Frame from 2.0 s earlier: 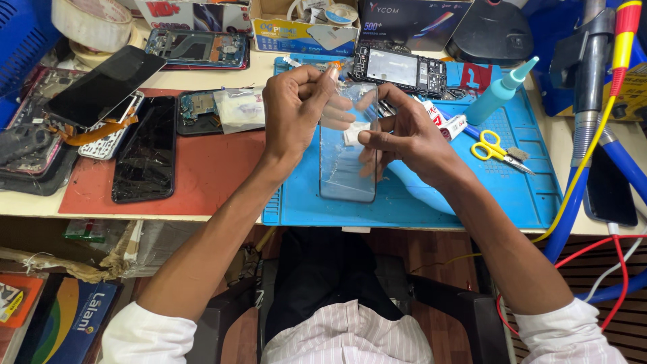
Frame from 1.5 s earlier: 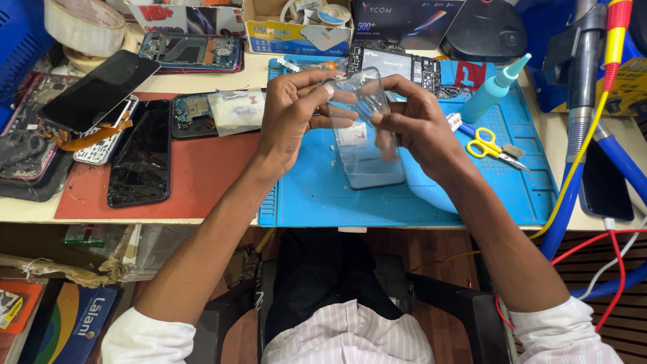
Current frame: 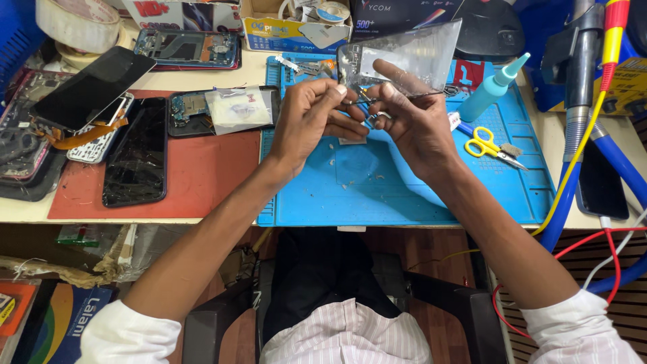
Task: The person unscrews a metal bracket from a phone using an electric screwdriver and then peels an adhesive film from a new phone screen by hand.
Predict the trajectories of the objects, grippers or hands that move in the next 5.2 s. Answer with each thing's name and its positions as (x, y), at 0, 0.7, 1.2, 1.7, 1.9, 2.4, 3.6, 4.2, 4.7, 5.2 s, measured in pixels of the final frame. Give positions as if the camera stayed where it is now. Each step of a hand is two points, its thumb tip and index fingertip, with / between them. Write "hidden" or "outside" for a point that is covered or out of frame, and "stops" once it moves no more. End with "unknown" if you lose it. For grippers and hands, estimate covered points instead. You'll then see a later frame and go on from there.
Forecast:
clear phone screen glass with black border: (398, 61) (395, 82) (403, 80) (397, 84) (404, 82) (396, 86) (392, 89) (399, 87) (398, 87) (393, 89)
left hand: (338, 85)/(352, 101) (339, 80)/(341, 110) (339, 93)/(346, 80) (343, 82)/(340, 99) (344, 94)/(350, 89) (344, 85)/(338, 101) (350, 86)/(328, 114) (338, 81)/(336, 105) (340, 93)/(341, 81) (337, 79)/(336, 89)
right hand: (388, 91)/(378, 66) (384, 86)/(383, 49) (385, 84)/(382, 56) (379, 93)/(373, 64) (384, 89)/(380, 59) (375, 95)/(371, 65) (369, 100)/(364, 72) (376, 96)/(374, 64) (375, 97)/(372, 67) (371, 98)/(367, 72)

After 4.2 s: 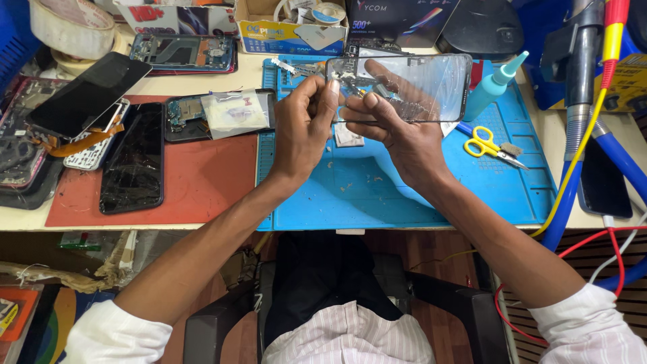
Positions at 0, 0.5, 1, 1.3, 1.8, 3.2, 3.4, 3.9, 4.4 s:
left hand: (336, 84)/(335, 108) (338, 95)/(339, 83) (334, 81)/(334, 91) (336, 82)/(340, 84) (336, 82)/(334, 95) (332, 89)/(343, 91) (332, 77)/(342, 94) (335, 85)/(350, 92) (334, 92)/(351, 89)
right hand: (375, 99)/(372, 66) (373, 99)/(370, 69) (369, 101)/(366, 73) (371, 100)/(369, 71) (366, 108)/(361, 80) (370, 103)/(365, 75) (368, 104)/(363, 77) (376, 99)/(371, 73) (375, 99)/(370, 73)

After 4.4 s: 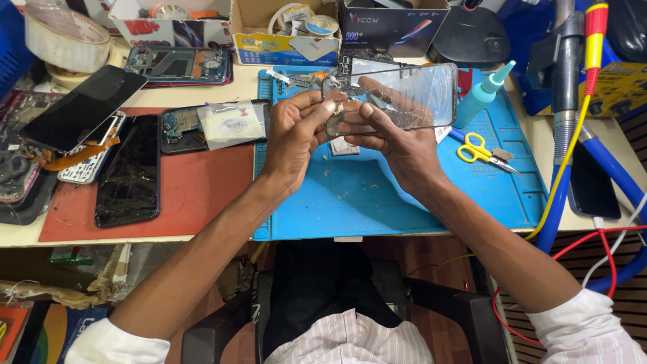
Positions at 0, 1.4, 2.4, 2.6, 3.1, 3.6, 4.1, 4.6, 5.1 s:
clear phone screen glass with black border: (389, 99) (387, 101) (432, 110) (444, 112) (393, 105) (385, 106) stops
left hand: (329, 102)/(345, 99) (324, 97)/(336, 103) (361, 92)/(370, 104) (377, 89)/(383, 106) (330, 96)/(347, 92) (322, 86)/(334, 108) (324, 94)/(339, 80) (320, 85)/(334, 99) (320, 94)/(337, 83)
right hand: (369, 109)/(363, 83) (365, 110)/(361, 81) (401, 115)/(401, 83) (415, 119)/(416, 87) (371, 113)/(367, 85) (363, 116)/(358, 88) (366, 114)/(359, 89) stops

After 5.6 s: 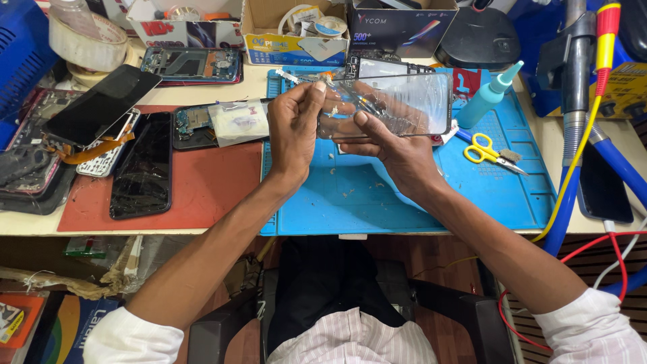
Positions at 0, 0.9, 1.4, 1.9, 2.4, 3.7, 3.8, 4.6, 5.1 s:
clear phone screen glass with black border: (384, 106) (381, 106) (394, 102) (388, 107) (391, 102) (386, 103) (382, 105) (397, 98) (397, 98)
left hand: (319, 84)/(333, 105) (315, 77)/(332, 98) (325, 90)/(345, 89) (318, 81)/(339, 96) (323, 84)/(345, 91) (320, 80)/(341, 95) (314, 76)/(337, 98) (318, 87)/(329, 78) (337, 97)/(338, 101)
right hand: (362, 117)/(358, 87) (363, 117)/(356, 90) (371, 112)/(366, 88) (364, 118)/(359, 95) (370, 109)/(363, 90) (365, 116)/(359, 96) (362, 118)/(356, 98) (377, 105)/(372, 84) (373, 107)/(369, 85)

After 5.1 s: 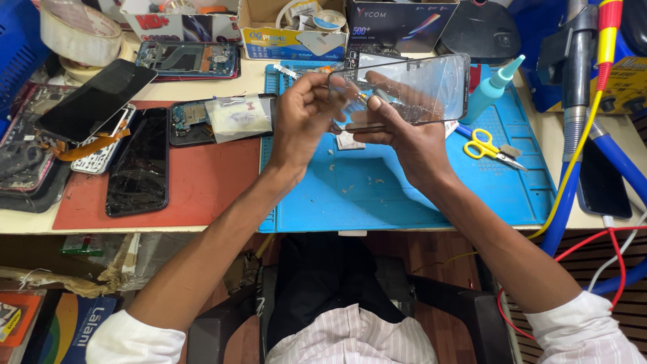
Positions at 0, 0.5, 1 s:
left hand: (337, 92)/(339, 95) (341, 88)/(342, 91) (321, 79)/(326, 90)
right hand: (374, 102)/(370, 79) (376, 99)/(372, 77) (386, 93)/(380, 69)

